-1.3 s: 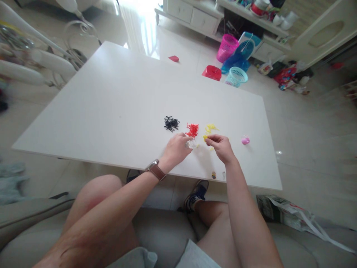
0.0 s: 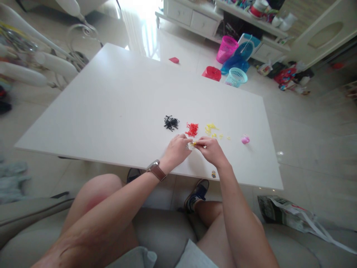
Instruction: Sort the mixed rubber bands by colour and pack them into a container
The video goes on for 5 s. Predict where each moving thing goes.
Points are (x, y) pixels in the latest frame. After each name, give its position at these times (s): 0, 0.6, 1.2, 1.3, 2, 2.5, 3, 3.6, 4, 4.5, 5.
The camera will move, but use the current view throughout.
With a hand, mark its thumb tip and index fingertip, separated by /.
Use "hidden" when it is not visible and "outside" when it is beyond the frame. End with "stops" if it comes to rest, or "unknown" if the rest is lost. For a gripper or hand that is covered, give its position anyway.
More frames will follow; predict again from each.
small clear plastic container: (191, 145) (192, 144) (192, 141) (192, 141) (194, 141) (194, 142) (186, 134) (188, 134) stops
bunch of yellow rubber bands: (194, 144) (195, 142) (194, 140) (194, 140) (195, 141) (194, 142) (187, 134) (188, 136) stops
left hand: (189, 148)/(194, 142) (192, 147)/(196, 142) (191, 146)/(196, 138) (192, 146)/(197, 136) (195, 147)/(199, 142) (197, 147)/(199, 142) (190, 136)/(191, 132) (191, 139)/(189, 127) (188, 142)/(191, 129) stops
right hand: (195, 145)/(192, 148) (193, 144)/(195, 144) (196, 143)/(194, 142) (196, 143)/(195, 143) (197, 139)/(201, 140) (198, 137)/(202, 135) (201, 146)/(199, 138) (198, 145)/(198, 146) (202, 133)/(204, 133) (194, 138)/(192, 138) (219, 143)/(219, 141)

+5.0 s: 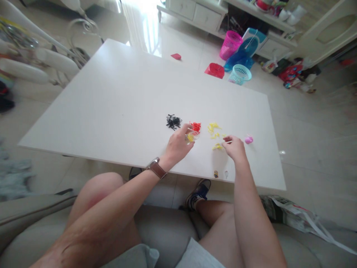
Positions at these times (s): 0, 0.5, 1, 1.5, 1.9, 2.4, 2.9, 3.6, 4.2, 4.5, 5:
small pinch of yellow rubber bands: (218, 147) (217, 144) (207, 139) (196, 140) (194, 141) (193, 142) hidden hidden hidden hidden hidden
pinch of yellow rubber bands: (216, 136) (216, 136) (216, 136) (216, 136) (216, 136) (216, 136) (216, 136) (213, 139) (211, 135) (201, 140) (195, 141)
right hand: (221, 143)/(222, 141) (214, 146)/(213, 145) (204, 136)/(206, 135) (196, 141)/(196, 141) (196, 141)/(198, 140) (197, 138)/(200, 138) (221, 136)/(227, 133) (211, 140)/(210, 138) (208, 135)/(209, 136) (199, 141)/(200, 141) (194, 143)/(196, 143)

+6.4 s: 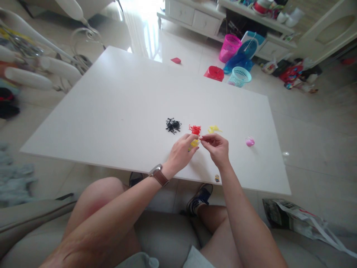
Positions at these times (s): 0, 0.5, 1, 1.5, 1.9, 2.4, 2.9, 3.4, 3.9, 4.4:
left hand: (197, 148)/(200, 140) (197, 149)/(198, 137) (198, 150)/(201, 140) (199, 149)/(198, 150) (199, 152)/(197, 153) (196, 149)/(197, 146) (196, 150)/(196, 146) (196, 150)/(196, 145) (196, 148)/(196, 145) (195, 149)/(196, 140)
right hand: (200, 141)/(202, 138) (202, 141)/(203, 139) (201, 143)/(201, 140) (211, 137)/(209, 136) (212, 143)/(212, 138) (206, 140)/(207, 132) (211, 140)/(210, 138) (206, 141)/(205, 136) (209, 143)/(206, 143) (202, 146)/(201, 144)

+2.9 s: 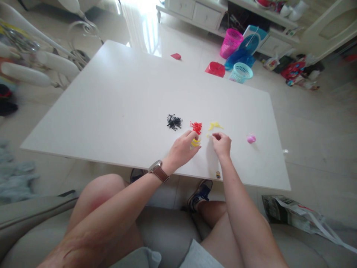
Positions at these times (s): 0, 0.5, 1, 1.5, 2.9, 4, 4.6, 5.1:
right hand: (212, 136)/(211, 134) (207, 138)/(206, 132) (210, 140)/(207, 139) (204, 143)/(202, 141) (197, 138)/(197, 137) stops

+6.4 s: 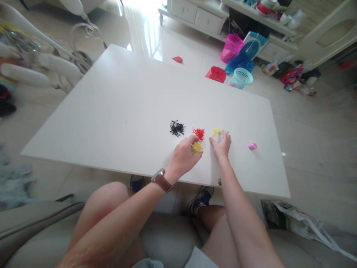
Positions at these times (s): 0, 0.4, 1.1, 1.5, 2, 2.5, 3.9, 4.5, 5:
pile of yellow rubber bands: (217, 132) (214, 134) (216, 149) (216, 150) (215, 150) (214, 151) (214, 151) (213, 150) (212, 147)
right hand: (211, 138)/(222, 131) (212, 134)/(212, 131) (214, 153)/(216, 147) (220, 154)/(219, 149) (221, 152)/(218, 152) (217, 144)/(219, 142) (215, 141)/(215, 141) (214, 151)/(211, 151) (211, 145)/(213, 144)

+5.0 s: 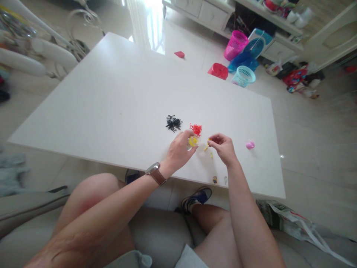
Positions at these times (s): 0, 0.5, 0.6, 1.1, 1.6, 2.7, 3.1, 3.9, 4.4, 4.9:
pile of yellow rubber bands: (208, 144) (200, 142) (198, 143) (194, 143) (193, 140) (192, 142) stops
right hand: (207, 142)/(209, 141) (200, 143)/(202, 141) (198, 143)/(200, 142) (199, 144)/(198, 145) (214, 156)/(211, 149) (205, 140)/(206, 140) (198, 142)/(197, 140) (191, 150)/(191, 152) (197, 146)/(197, 140) (193, 147)/(193, 136)

